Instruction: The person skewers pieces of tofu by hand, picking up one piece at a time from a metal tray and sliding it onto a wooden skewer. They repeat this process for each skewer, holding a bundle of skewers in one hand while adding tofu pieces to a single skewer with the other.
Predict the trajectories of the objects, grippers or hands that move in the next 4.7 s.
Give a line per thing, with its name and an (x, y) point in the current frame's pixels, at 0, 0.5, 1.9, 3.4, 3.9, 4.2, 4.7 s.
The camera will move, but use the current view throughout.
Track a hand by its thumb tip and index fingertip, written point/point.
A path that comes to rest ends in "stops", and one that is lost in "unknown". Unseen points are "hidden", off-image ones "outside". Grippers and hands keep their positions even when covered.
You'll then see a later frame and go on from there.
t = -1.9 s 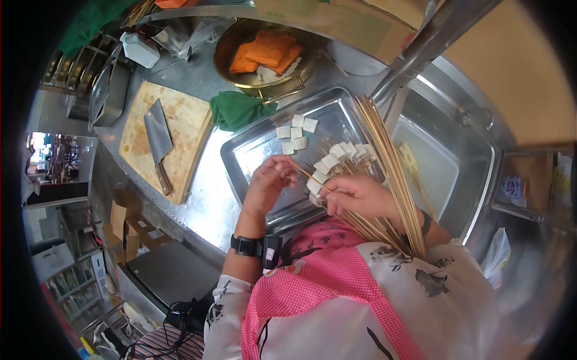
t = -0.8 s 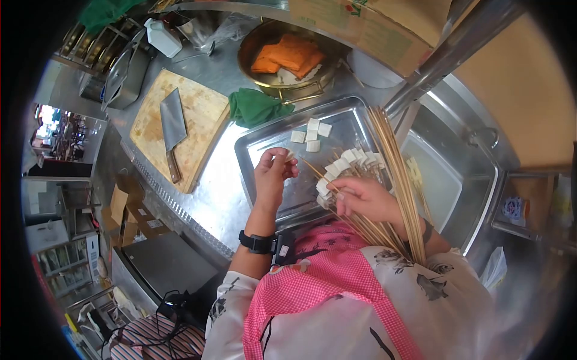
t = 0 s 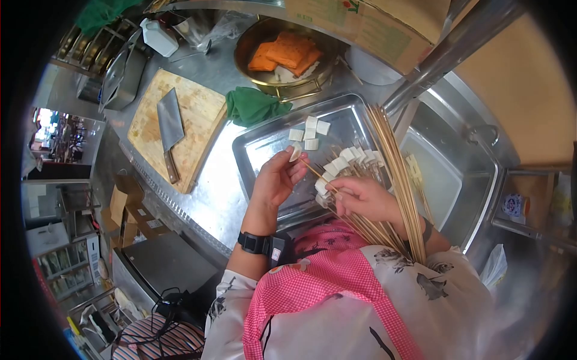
white tofu square: (296, 135) (296, 135) hidden (299, 133) (281, 142) (288, 144) (287, 142)
left hand: (288, 148)/(295, 151) (298, 153)/(299, 152) (336, 143)/(331, 136) (296, 136)/(297, 130) (273, 140)/(282, 136) (280, 142)/(287, 142) (280, 142)/(286, 141)
right hand: (343, 198)/(329, 189) (342, 195)/(329, 187) (335, 212)/(325, 205) (337, 188)/(323, 171) (334, 189)/(319, 175) stops

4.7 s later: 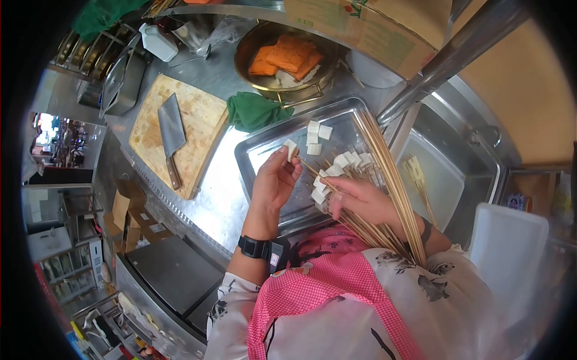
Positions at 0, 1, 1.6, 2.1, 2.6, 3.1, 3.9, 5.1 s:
bunch of tofu skewers: (356, 194) (356, 195) (361, 189) (365, 186) (359, 193) (357, 187) (352, 193) (352, 195)
white tofu square: (290, 149) (319, 171) hidden hidden hidden hidden hidden hidden
white tofu square: (314, 148) (314, 148) (314, 148) (314, 148) (314, 148) (314, 148) (277, 153) (299, 154)
wooden skewer: hidden hidden hidden hidden (363, 203) (350, 196) (350, 202) (351, 202)
left hand: (283, 149)/(289, 148) (314, 170)/(317, 167) (318, 156)/(301, 147) (351, 133)/(352, 133) (315, 155)/(315, 150) (306, 153)/(304, 142) (270, 149)/(278, 148) (296, 157)/(297, 155)
right hand: (339, 197)/(323, 181) (338, 193)/(323, 181) (336, 215)/(328, 205) (335, 211)/(326, 204) (342, 191)/(329, 191) (339, 197)/(333, 195) (335, 195)/(330, 198) (335, 195)/(331, 197)

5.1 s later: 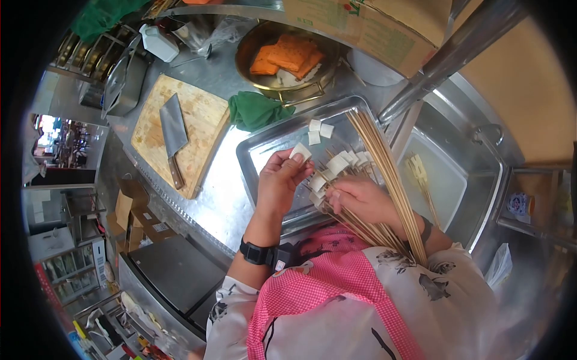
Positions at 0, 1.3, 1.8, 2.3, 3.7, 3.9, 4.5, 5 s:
bunch of tofu skewers: (353, 193) (358, 191) (365, 185) (361, 185) (356, 187) (353, 190) stops
white tofu square: (300, 153) (316, 171) hidden hidden hidden hidden hidden hidden
white tofu square: (314, 138) (314, 138) hidden hidden (274, 135) (272, 149) (289, 151) (288, 149)
wooden skewer: (352, 201) (362, 209) hidden hidden hidden hidden hidden hidden
wooden skewer: hidden hidden hidden (382, 200) (351, 194) (355, 199) (349, 199) (349, 199)
left hand: (297, 156)/(298, 154) (313, 174)/(311, 172) (343, 139)/(340, 132) (338, 139)/(337, 139) (278, 141)/(280, 136) (266, 149)/(276, 139) (278, 146)/(287, 146) (277, 147)/(284, 146)
right hand: (336, 193)/(332, 196) (341, 191)/(333, 179) (336, 214)/(329, 209) (337, 202)/(329, 197) (342, 190)/(332, 188) (337, 192)/(328, 191) stops

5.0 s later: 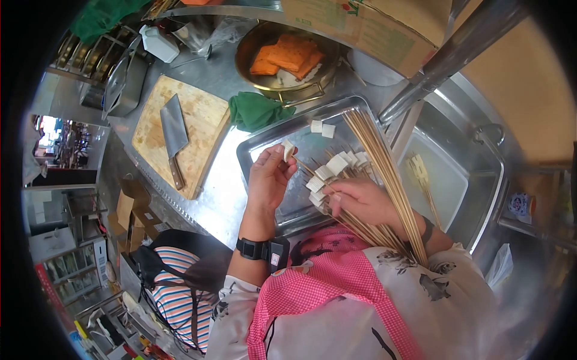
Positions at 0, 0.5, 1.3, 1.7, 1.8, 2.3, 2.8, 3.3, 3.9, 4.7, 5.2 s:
bunch of tofu skewers: (352, 193) (352, 193) (357, 192) (357, 191) (358, 191) (361, 186) (360, 186) (357, 187) (359, 182) (352, 195) (351, 193)
white tofu square: (288, 150) (307, 162) (314, 169) (317, 171) (317, 172) hidden hidden hidden hidden hidden hidden
white tofu square: (316, 126) (316, 126) (316, 126) (316, 126) (316, 126) (316, 126) (316, 126) (316, 126) (312, 130) (278, 161) (282, 158)
wooden skewer: (349, 201) (353, 204) (358, 207) (359, 207) (361, 207) hidden hidden hidden hidden hidden hidden
wooden skewer: hidden hidden hidden hidden hidden hidden (384, 201) (355, 194) (353, 193) (348, 201) (346, 201)
left hand: (277, 148)/(284, 147) (302, 161)/(302, 158) (311, 169)/(310, 168) (315, 170)/(313, 170) (315, 171)/(312, 171) (344, 131)/(343, 127) (335, 138)/(335, 137) (298, 142)/(302, 132) (306, 137)/(306, 128) (271, 153)/(280, 161) (276, 147)/(284, 157)
right hand: (338, 197)/(327, 194) (337, 195)/(328, 194) (339, 195)/(332, 180) (340, 194)/(332, 179) (342, 191)/(334, 176) (334, 216)/(326, 208) (336, 206)/(329, 200) (345, 191)/(335, 194) (345, 192)/(337, 192) (336, 198)/(327, 199) (335, 202)/(327, 201)

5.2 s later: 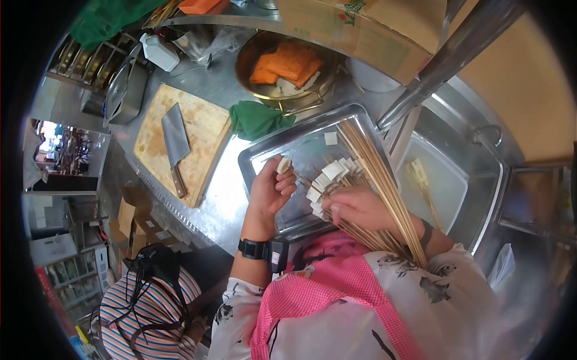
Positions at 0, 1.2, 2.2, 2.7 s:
bunch of tofu skewers: (351, 199) (351, 200) (358, 191) (362, 190)
white tofu square: (283, 166) (311, 179) hidden hidden
left hand: (277, 155)/(285, 165) (305, 174)/(314, 180) (321, 151)/(318, 153) (317, 147)/(318, 151)
right hand: (335, 208)/(328, 207) (335, 206)/(329, 209) (336, 220)/(330, 217) (342, 203)/(329, 201)

